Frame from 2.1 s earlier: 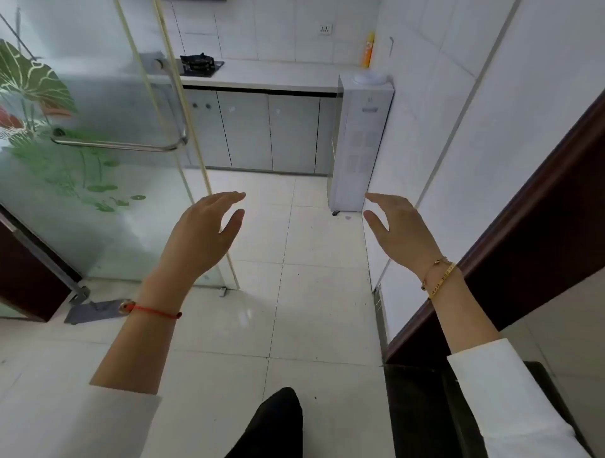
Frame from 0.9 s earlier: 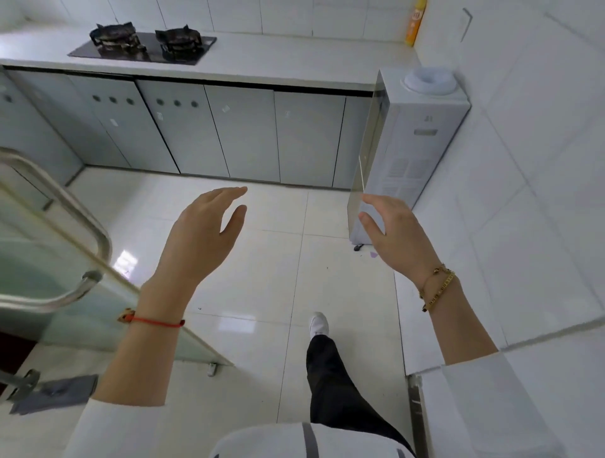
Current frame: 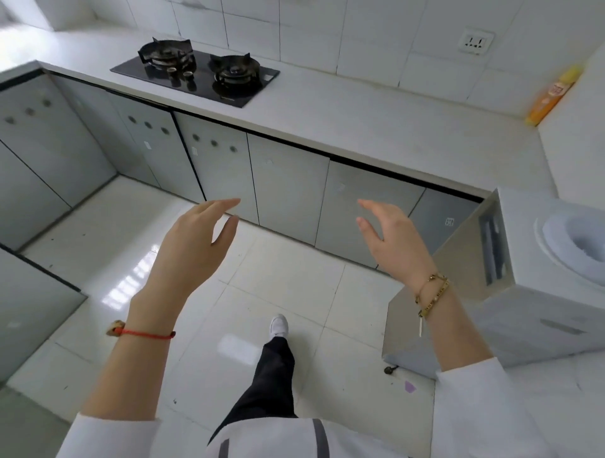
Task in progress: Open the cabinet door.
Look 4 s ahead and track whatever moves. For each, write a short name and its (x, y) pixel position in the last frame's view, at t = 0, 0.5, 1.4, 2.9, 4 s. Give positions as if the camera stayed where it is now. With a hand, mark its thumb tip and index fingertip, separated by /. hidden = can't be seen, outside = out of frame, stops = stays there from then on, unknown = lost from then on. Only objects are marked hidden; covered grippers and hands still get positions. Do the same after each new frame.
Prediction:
left hand: (233, 219)/(238, 201) (248, 104)/(252, 96) (291, 104)/(292, 102) (312, 159)/(314, 155) (302, 174)/(301, 167)
right hand: (361, 218)/(360, 202) (327, 113)/(328, 106) (341, 112)/(340, 108) (328, 168)/(331, 159) (316, 179)/(317, 169)

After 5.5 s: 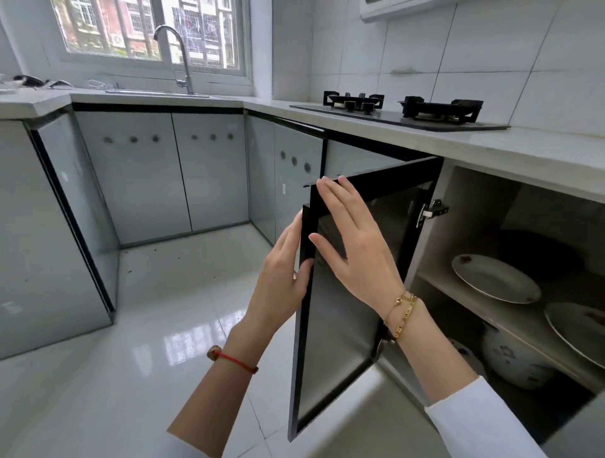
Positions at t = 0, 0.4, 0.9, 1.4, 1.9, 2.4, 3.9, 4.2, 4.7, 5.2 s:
gray left-hinged cabinet door: (354, 302) (343, 275) (342, 277) (392, 271) stops
gray right-hinged cabinet door: (581, 436) (581, 436) (581, 436) (581, 436) (581, 436) outside hidden hidden hidden hidden
left hand: (305, 258)/(302, 207) (278, 235)/(273, 191) (281, 239)/(274, 192) (371, 253)/(370, 210) (576, 299)/(583, 255) outside unknown
right hand: (314, 231)/(325, 183) (283, 210)/(293, 167) (288, 212)/(296, 169) (407, 240)/(422, 202) outside outside unknown

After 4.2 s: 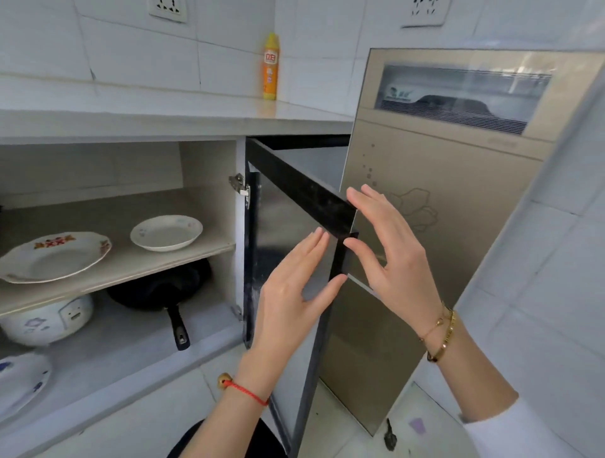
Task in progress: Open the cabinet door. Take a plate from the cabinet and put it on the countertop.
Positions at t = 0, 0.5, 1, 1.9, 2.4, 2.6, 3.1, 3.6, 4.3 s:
gray right-hinged cabinet door: (288, 269) (310, 270) (312, 270) (205, 260) stops
left hand: (342, 275)/(322, 230) (388, 272)/(378, 228) (383, 270)/(383, 224) (51, 272)/(35, 233) outside outside outside outside outside
right hand: (351, 233)/(353, 192) (404, 217)/(403, 183) (405, 216)/(401, 185) (161, 229)/(148, 204) (8, 251)/outside outside outside outside outside

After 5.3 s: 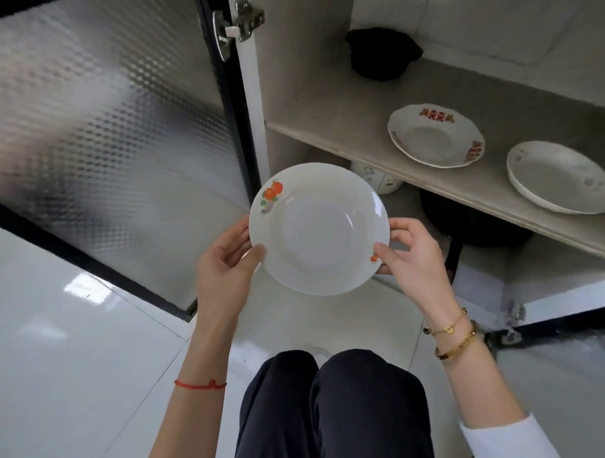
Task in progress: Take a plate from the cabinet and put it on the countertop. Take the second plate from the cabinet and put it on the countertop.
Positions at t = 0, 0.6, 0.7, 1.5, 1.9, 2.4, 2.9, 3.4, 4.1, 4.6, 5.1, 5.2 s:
round white plate with orange fruit motif: (319, 229) outside hidden hidden outside outside outside stops
left hand: (262, 250)/(254, 218) outside unknown
right hand: (376, 245)/(383, 224) outside outside unknown

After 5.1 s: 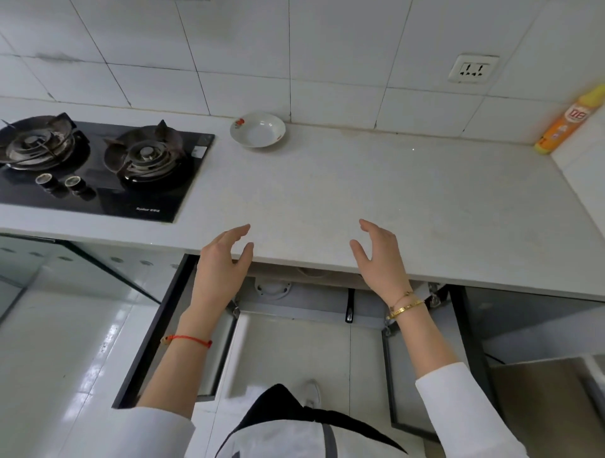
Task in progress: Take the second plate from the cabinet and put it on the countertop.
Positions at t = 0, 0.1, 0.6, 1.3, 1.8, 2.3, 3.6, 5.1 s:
scalloped white plate with red patterns: (317, 272) (317, 272) (317, 272) (317, 272) (317, 272) (311, 263) (297, 294) (250, 320)
left hand: (249, 244)/(247, 225) (247, 255)/(245, 236) (233, 303)/(236, 284) (269, 289)/(269, 279) (279, 284)/(276, 275) (291, 264)/(286, 257) (279, 299)/(275, 287) (231, 338)/(221, 325)
right hand: (354, 240)/(361, 219) (353, 251)/(360, 231) (339, 300)/(346, 281) (327, 292)/(332, 281) (329, 286)/(335, 278) (330, 265)/(333, 263) (316, 302)/(320, 295) (275, 325)/(278, 316)

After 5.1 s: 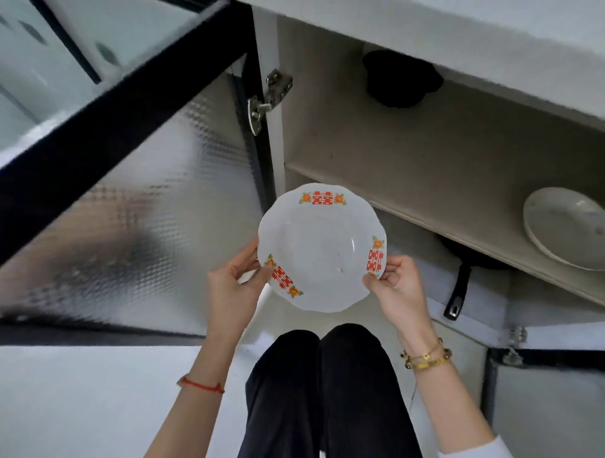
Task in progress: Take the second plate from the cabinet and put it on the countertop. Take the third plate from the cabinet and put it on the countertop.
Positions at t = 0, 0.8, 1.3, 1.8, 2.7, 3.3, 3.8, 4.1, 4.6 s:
scalloped white plate with red patterns: (322, 247) hidden hidden outside outside outside stops

